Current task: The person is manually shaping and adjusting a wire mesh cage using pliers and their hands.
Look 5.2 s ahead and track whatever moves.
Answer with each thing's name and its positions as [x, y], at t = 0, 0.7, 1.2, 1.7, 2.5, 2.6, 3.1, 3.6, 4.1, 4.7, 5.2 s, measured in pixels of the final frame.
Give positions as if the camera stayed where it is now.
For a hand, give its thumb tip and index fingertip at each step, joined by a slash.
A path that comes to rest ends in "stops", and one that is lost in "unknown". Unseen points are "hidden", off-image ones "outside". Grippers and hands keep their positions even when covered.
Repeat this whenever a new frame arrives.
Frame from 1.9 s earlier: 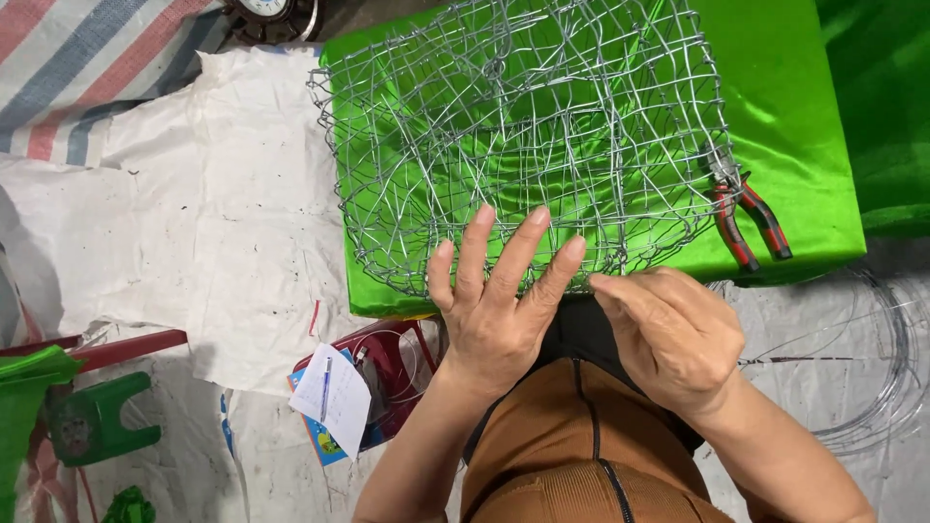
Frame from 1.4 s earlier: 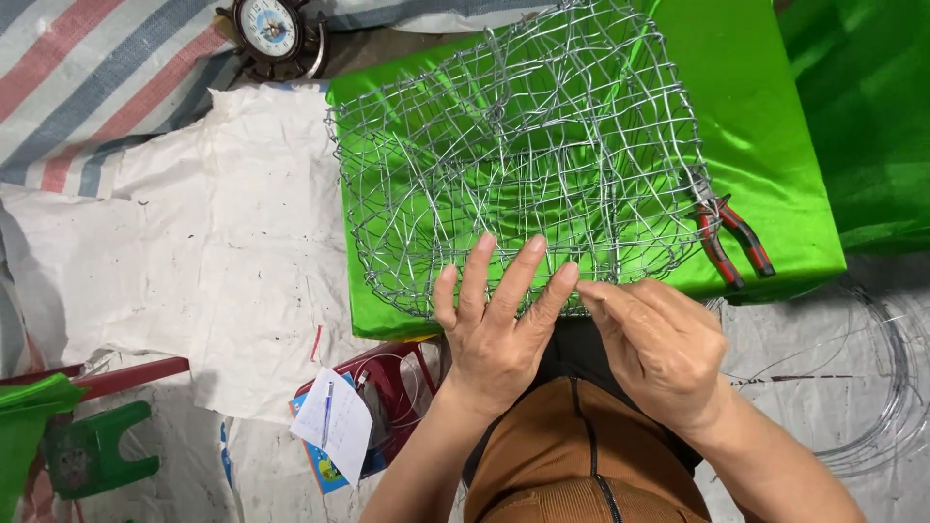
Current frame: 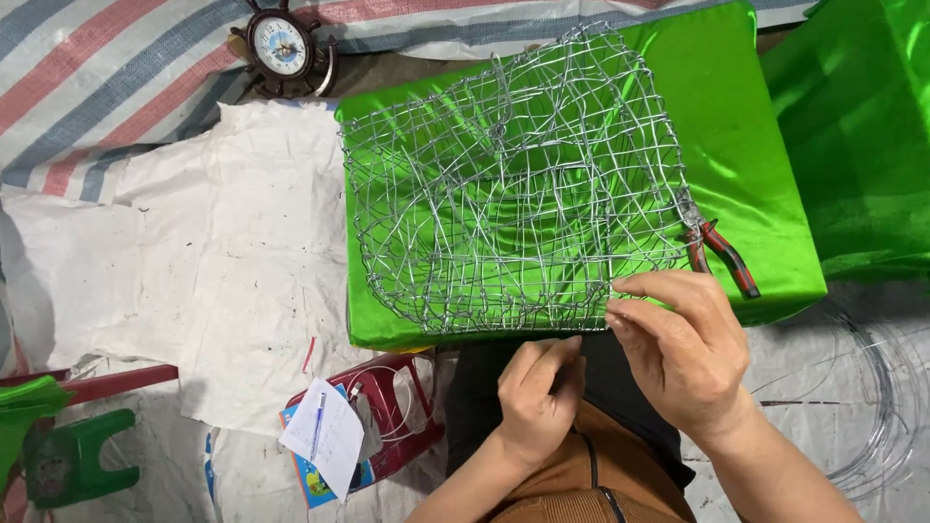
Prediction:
left hand: [577, 356]/[576, 339] [568, 344]/[548, 301] [555, 326]/[552, 313] [518, 345]/[519, 330] [547, 304]/[549, 292] [569, 301]/[558, 282] [564, 308]/[565, 299] [572, 315]/[572, 318] [575, 323]/[575, 323] [570, 316]/[567, 318] [570, 310]/[568, 309]
right hand: [608, 307]/[616, 302] [583, 317]/[587, 307] [558, 322]/[552, 318] [569, 292]/[569, 296] [569, 295]/[572, 292] [567, 300]/[571, 291] [579, 303]/[592, 281] [545, 371]/[541, 343] [535, 379]/[549, 336] [554, 338]/[562, 333] [537, 357]/[546, 345]

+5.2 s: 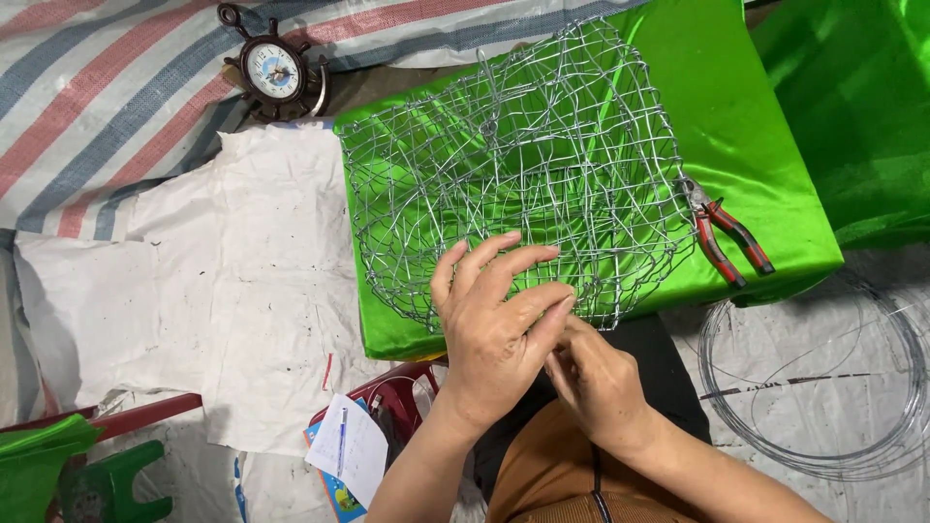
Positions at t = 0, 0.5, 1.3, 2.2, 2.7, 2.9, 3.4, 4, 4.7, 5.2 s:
left hand: [572, 302]/[570, 301] [564, 295]/[562, 291] [595, 309]/[602, 293] [575, 298]/[576, 297] [575, 299]/[577, 296] [577, 298]/[581, 295] [578, 292]/[582, 290] [573, 291]/[581, 284] [577, 305]/[586, 296] [571, 287]/[579, 279]
right hand: [547, 353]/[554, 340] [551, 347]/[551, 326] [580, 339]/[578, 319] [548, 363]/[565, 317] [535, 375]/[553, 308] [539, 375]/[552, 312] [548, 372]/[559, 321] [542, 368]/[550, 315] [546, 334]/[547, 335] [536, 329]/[539, 339]

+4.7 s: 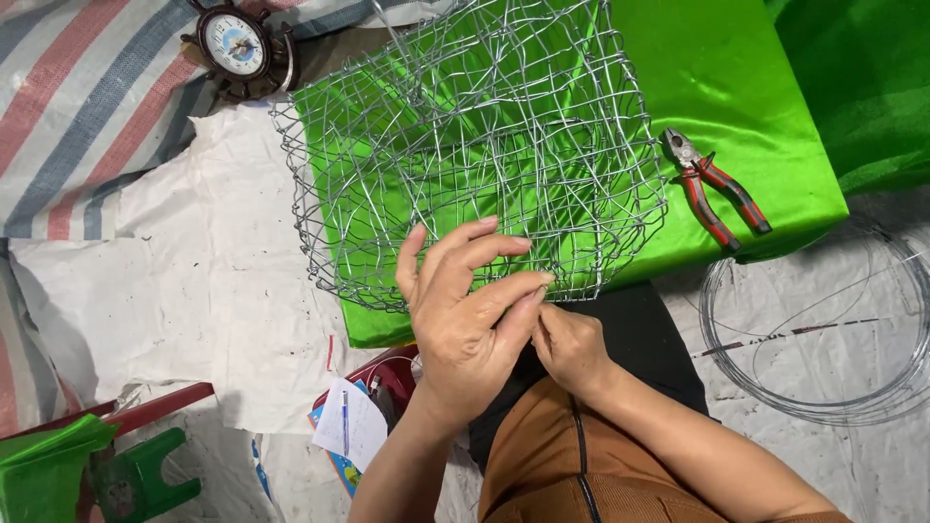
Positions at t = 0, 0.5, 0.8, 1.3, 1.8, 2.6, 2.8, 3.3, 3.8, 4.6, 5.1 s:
wire mesh cage: [472, 153] [478, 151] [476, 152] [477, 156] [481, 163] [495, 160] [494, 165] [490, 160] [487, 163] [481, 164] [492, 174]
left hand: [546, 292]/[553, 282] [539, 272]/[544, 264] [541, 271]/[543, 263] [529, 282]/[530, 274] [532, 276]/[532, 264] [535, 317]/[545, 313] [535, 305]/[538, 303] [541, 291]/[543, 291] [543, 293]/[545, 294] [536, 302]/[546, 282] [543, 363]/[527, 319]
right hand: [533, 314]/[534, 315] [523, 310]/[526, 320] [533, 305]/[534, 308] [531, 319]/[514, 309] [529, 334]/[525, 301] [550, 334]/[538, 291] [538, 317]/[536, 316] [540, 298]/[546, 322] [546, 328]/[546, 312] [537, 285]/[539, 271] [555, 265]/[556, 273]

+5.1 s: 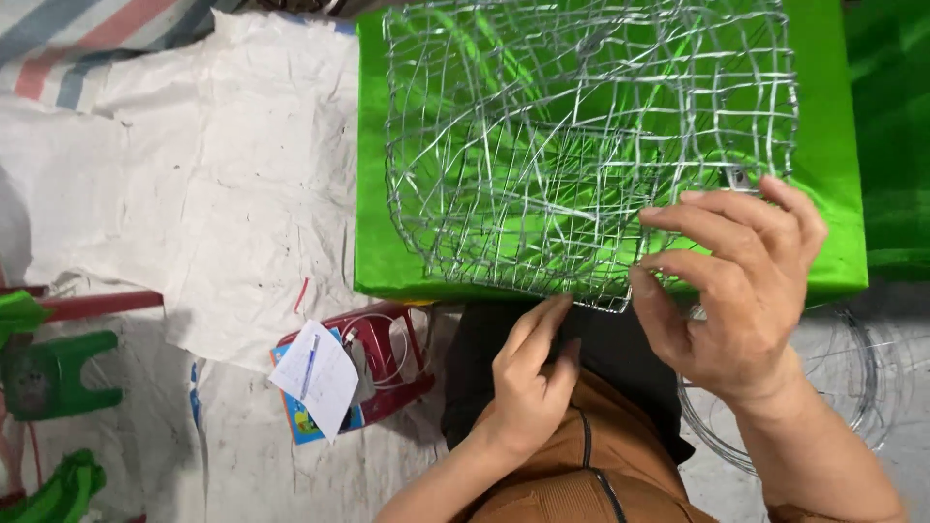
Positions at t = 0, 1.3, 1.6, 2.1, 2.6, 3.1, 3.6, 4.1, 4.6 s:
left hand: [571, 349]/[569, 301] [564, 286]/[559, 255] [560, 290]/[569, 261] [564, 289]/[566, 263] [559, 295]/[537, 281] [553, 280]/[533, 271] [548, 278]/[535, 270] [552, 294]/[530, 282] [561, 261]/[563, 248]
right hand: [638, 251]/[647, 258] [585, 240]/[594, 243] [579, 228]/[584, 227] [581, 227]/[583, 225] [581, 216]/[593, 224] [582, 218]/[594, 229] [589, 241]/[596, 247] [583, 241]/[593, 239] [603, 253]/[609, 246]

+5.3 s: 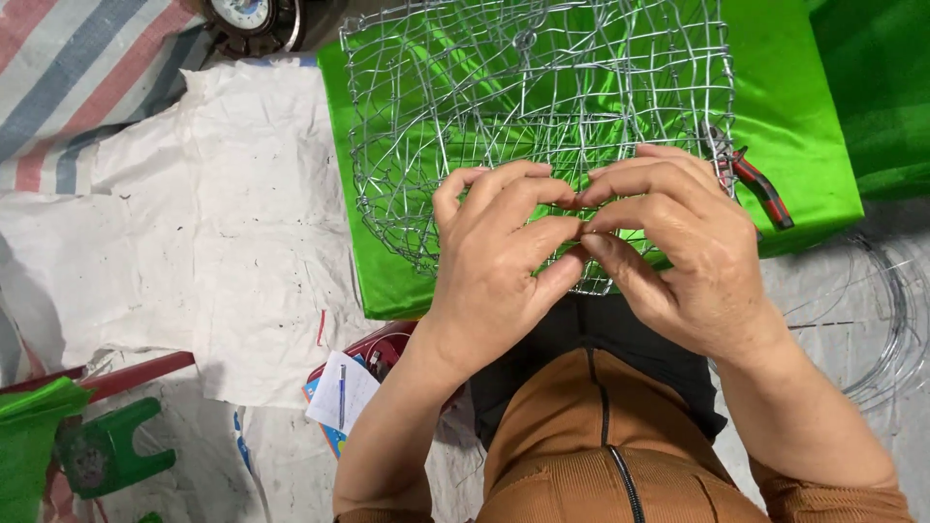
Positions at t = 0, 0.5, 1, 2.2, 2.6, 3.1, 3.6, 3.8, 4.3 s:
wire mesh cage: [541, 138] [533, 98] [530, 99] [542, 101] [538, 111] [541, 140] [538, 144] [540, 139] [544, 128]
left hand: [579, 248]/[583, 229] [567, 246]/[577, 222] [582, 266]/[582, 225] [578, 249]/[585, 235] [578, 246]/[580, 247] [573, 260]/[571, 260] [586, 259]/[570, 253] [592, 251]/[578, 245] [597, 249]/[589, 237]
right hand: [581, 241]/[593, 228] [579, 241]/[591, 228] [587, 271]/[599, 252] [621, 259]/[624, 238] [600, 255]/[617, 232] [580, 266]/[606, 239] [573, 261]/[602, 240] [579, 256]/[605, 239] [584, 251]/[605, 230]

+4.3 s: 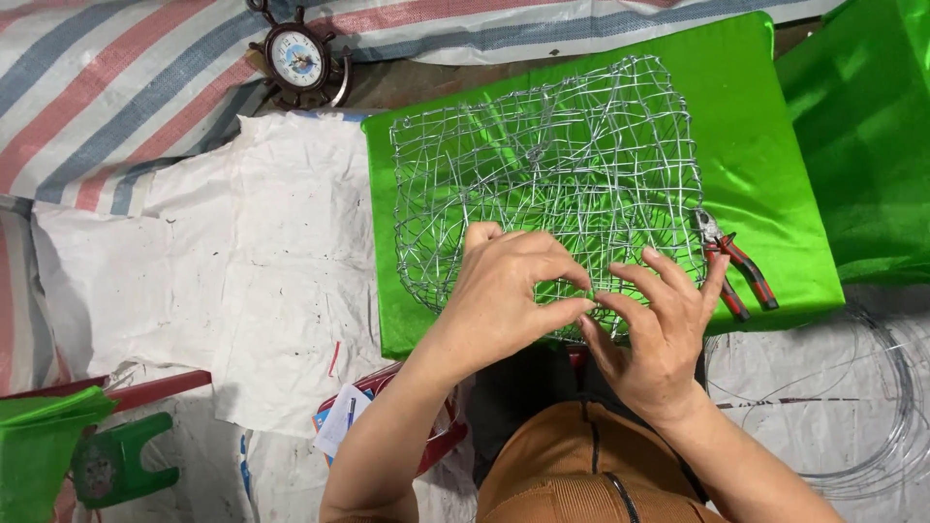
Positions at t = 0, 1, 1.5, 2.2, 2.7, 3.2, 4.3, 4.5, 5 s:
wire mesh cage: [548, 199] [545, 186] [546, 183] [537, 185] [531, 187] [534, 184] [528, 211] [532, 215] [536, 214]
left hand: [589, 306]/[582, 295] [592, 283]/[597, 277] [594, 284]/[599, 277] [592, 280]/[592, 270] [592, 278]/[589, 278] [594, 271]/[592, 270] [591, 277]/[581, 254] [595, 280]/[581, 256] [598, 283]/[582, 256]
right hand: [581, 306]/[599, 289] [590, 285]/[611, 268] [592, 284]/[611, 270] [591, 291]/[605, 273] [592, 295]/[606, 281] [594, 287]/[611, 278] [595, 283]/[605, 265] [594, 282]/[600, 271] [599, 280]/[599, 275]

